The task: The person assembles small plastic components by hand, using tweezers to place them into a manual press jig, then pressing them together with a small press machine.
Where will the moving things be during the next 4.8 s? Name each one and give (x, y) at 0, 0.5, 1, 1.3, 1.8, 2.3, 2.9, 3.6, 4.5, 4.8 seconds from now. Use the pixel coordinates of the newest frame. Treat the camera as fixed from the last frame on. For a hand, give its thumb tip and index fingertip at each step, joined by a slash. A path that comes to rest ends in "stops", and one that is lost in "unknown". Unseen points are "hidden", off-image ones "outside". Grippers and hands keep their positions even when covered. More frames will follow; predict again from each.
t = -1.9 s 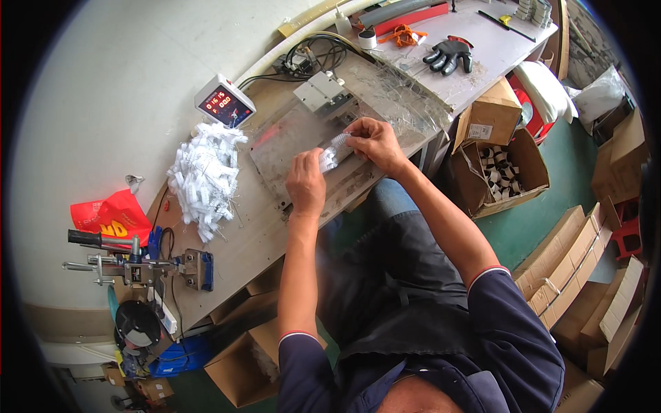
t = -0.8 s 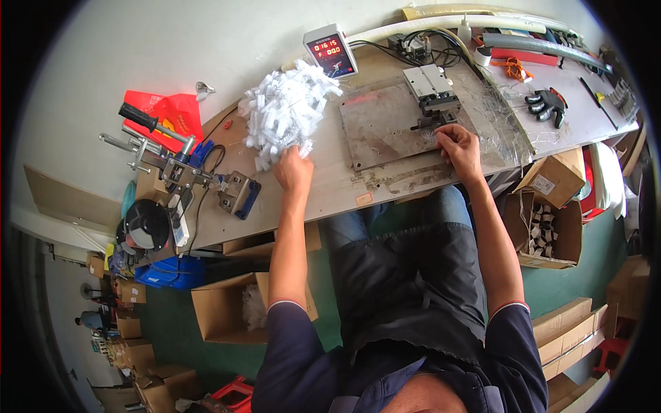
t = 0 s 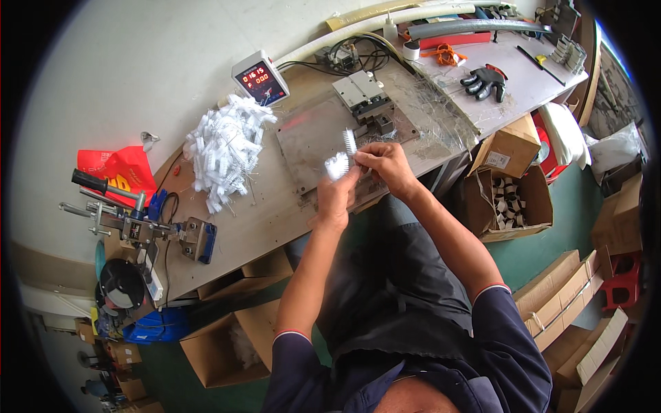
bunch of white brushes: (337, 166) (345, 163) (323, 138) (330, 139) (331, 139) (331, 141) (353, 145) (347, 156) (365, 163) (353, 165)
small white wire brush: (350, 142) (366, 137) (379, 130) (378, 129) (380, 129) (376, 127) (369, 130) (367, 144) (369, 148) hidden
left hand: (356, 167)/(356, 172) (360, 162)/(360, 164) (329, 134)/(326, 136) (335, 134)/(331, 136) (338, 136)/(333, 136) (337, 137)/(332, 137) (348, 146)/(346, 139) (344, 158)/(343, 151) (345, 169)/(356, 149) (337, 177)/(343, 157)
right hand: (356, 155)/(355, 160) (372, 151)/(373, 155) (387, 141)/(391, 144) (387, 141)/(390, 143) (386, 139)/(390, 140) (382, 138)/(387, 140) (381, 136)/(385, 138) (376, 135)/(373, 133) (377, 147)/(371, 140) (372, 144)/(369, 140)

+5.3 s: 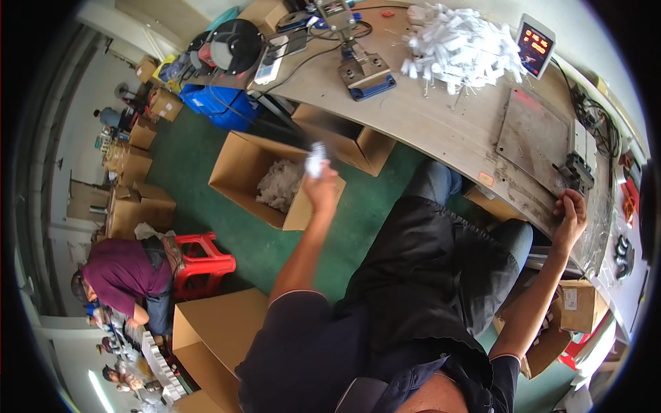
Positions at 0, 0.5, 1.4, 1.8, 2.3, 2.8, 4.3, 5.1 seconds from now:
small clump of white brushes: hidden hidden (474, 54) (512, 93) (513, 100) (503, 99) stops
small white wire brush: hidden hidden hidden hidden hidden (529, 141) (567, 183) (567, 177)
left hand: (326, 166)/(327, 162) (328, 154)/(323, 146) (472, 67)/(476, 35) (508, 105)/(519, 81) (511, 99)/(519, 95) (536, 152)/(541, 147) (544, 141)/(544, 137) (546, 145)/(545, 141)
right hand: (568, 196)/(567, 190) (566, 195)/(564, 188) (560, 193)/(558, 185) (560, 193)/(558, 185) (558, 192)/(556, 184) (567, 185)/(568, 180) (562, 195)/(562, 202) (564, 187)/(561, 198)

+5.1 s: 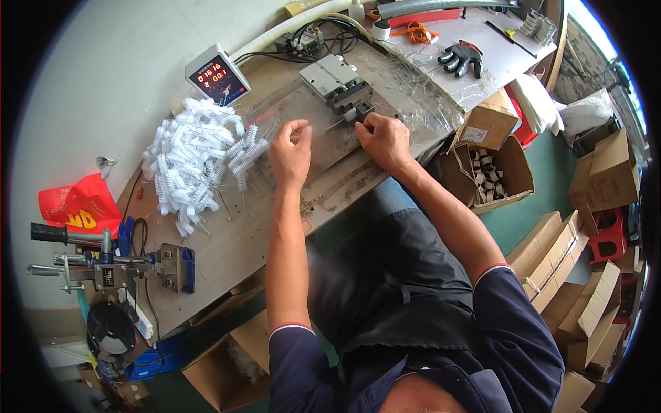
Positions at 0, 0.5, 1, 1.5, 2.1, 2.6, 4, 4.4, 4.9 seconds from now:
small white wire brush: (350, 115) (347, 116) (350, 121) (343, 142) (187, 281) (166, 265) (164, 266) stops
black-handled hand press lever: (49, 232) (49, 232) (49, 232) (49, 232) hidden hidden (129, 252) (154, 248) (163, 248)
left hand: (307, 128)/(305, 124) (334, 130)/(330, 127) (325, 141)/(323, 138) (335, 150)/(333, 144) (190, 286)/(190, 281) (166, 273)/(165, 266) (163, 270)/(165, 266) (164, 273)/(165, 267) (164, 274)/(166, 271)
right hand: (358, 125)/(367, 132) (356, 124)/(366, 130) (361, 122)/(359, 118) (351, 131)/(347, 133) (237, 218)/(233, 214) (131, 205)/(132, 198) (146, 253)/(140, 258) (177, 252)/(163, 262) (188, 254)/(174, 262)

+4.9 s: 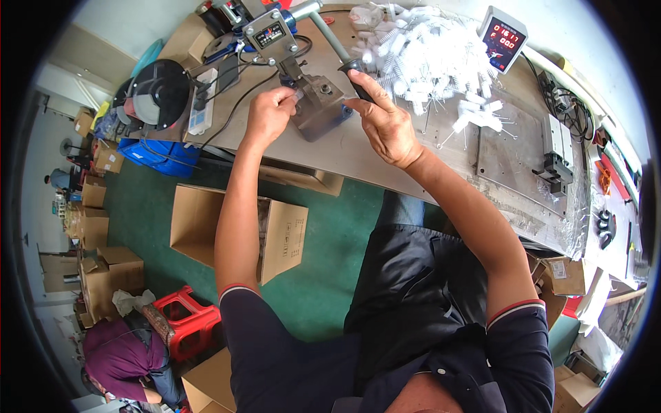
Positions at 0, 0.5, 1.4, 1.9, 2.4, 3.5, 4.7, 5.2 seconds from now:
small white wire brush: (297, 95) (293, 97) (232, 174) hidden hidden hidden hidden hidden
black-handled hand press lever: (358, 83) (356, 85) outside stops
small white wire brush: hidden hidden hidden hidden (488, 113) (520, 192) (547, 183) (547, 182)
left hand: (295, 97)/(298, 99) (293, 99)/(294, 100) (233, 186)/(229, 175) (279, 217)/(272, 205) (313, 223)/(309, 211) (523, 185)/(519, 183) (519, 139)/(518, 136) (521, 140)/(519, 137)
right hand: (369, 114)/(352, 104) (368, 119)/(352, 108) (467, 130)/(469, 114) (456, 125)/(463, 124) (487, 122)/(486, 121) (522, 211)/(518, 213) (545, 197)/(543, 199) (545, 194)/(543, 197)

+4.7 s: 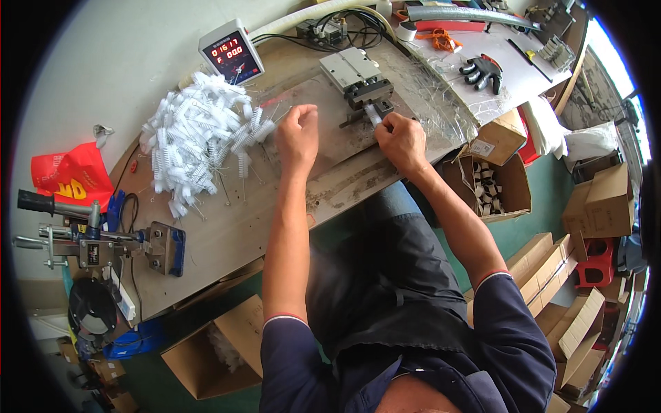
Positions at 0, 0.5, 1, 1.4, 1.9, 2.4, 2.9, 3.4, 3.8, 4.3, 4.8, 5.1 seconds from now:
small white wire brush: (373, 115) (372, 114) (368, 111) (367, 110) (365, 116) (360, 123) (281, 132) (258, 133) (332, 140) (335, 123) (328, 123) (324, 124)
small white wire brush: hidden hidden hidden hidden hidden hidden hidden (244, 120) (337, 136) (369, 121) (372, 115) (372, 115)
left hand: (311, 112)/(311, 110) (312, 112)/(312, 109) (335, 116)/(329, 117) (348, 123)/(345, 122) (339, 130)/(338, 127) (341, 131)/(344, 126) (288, 133)/(280, 122) (259, 140)/(255, 131) (318, 142)/(332, 127) (331, 126)/(341, 111) (326, 125)/(330, 112) (326, 122)/(328, 113)
right hand: (381, 128)/(384, 130) (380, 125)/(383, 128) (377, 121)/(382, 126) (375, 120)/(379, 125) (379, 122)/(377, 114) (369, 128)/(366, 121) (362, 129)/(360, 130) (362, 130)/(360, 132) (362, 135)/(359, 131) (382, 136)/(384, 137) (382, 129)/(386, 132) (382, 129)/(386, 132)

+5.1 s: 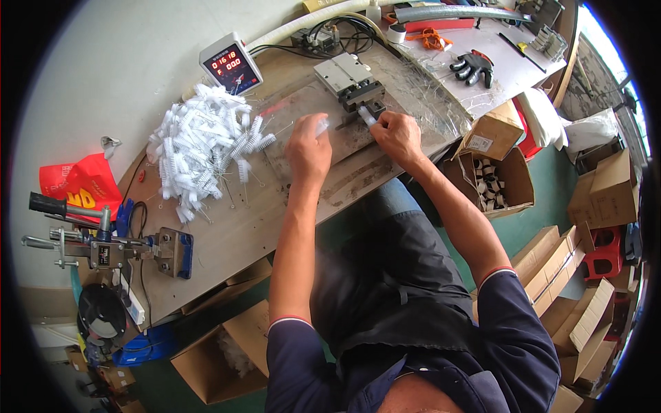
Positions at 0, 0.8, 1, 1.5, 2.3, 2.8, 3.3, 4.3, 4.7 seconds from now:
small white wire brush: (321, 127) (336, 126) (338, 124) (330, 141) (356, 141) (268, 138) (327, 141) (304, 120) (308, 119)
small white wire brush: (367, 116) (361, 112) (360, 112) (358, 115) (360, 130) (270, 135) (329, 137) (306, 116) (310, 115)
small white wire brush: hidden hidden hidden hidden hidden (251, 127) (335, 139) (367, 116) (368, 115)
left hand: (323, 125)/(324, 116) (341, 123)/(336, 118) (343, 124)/(336, 119) (325, 139)/(330, 133) (346, 141)/(352, 126) (264, 145)/(259, 136) (310, 140)/(315, 131) (309, 121)/(306, 112) (311, 120)/(308, 112)
right hand: (378, 129)/(382, 132) (369, 122)/(377, 126) (369, 121)/(377, 126) (375, 120)/(374, 115) (361, 133)/(358, 128) (361, 131)/(358, 133) (364, 122)/(360, 132) (377, 128)/(380, 129) (377, 128)/(380, 130)

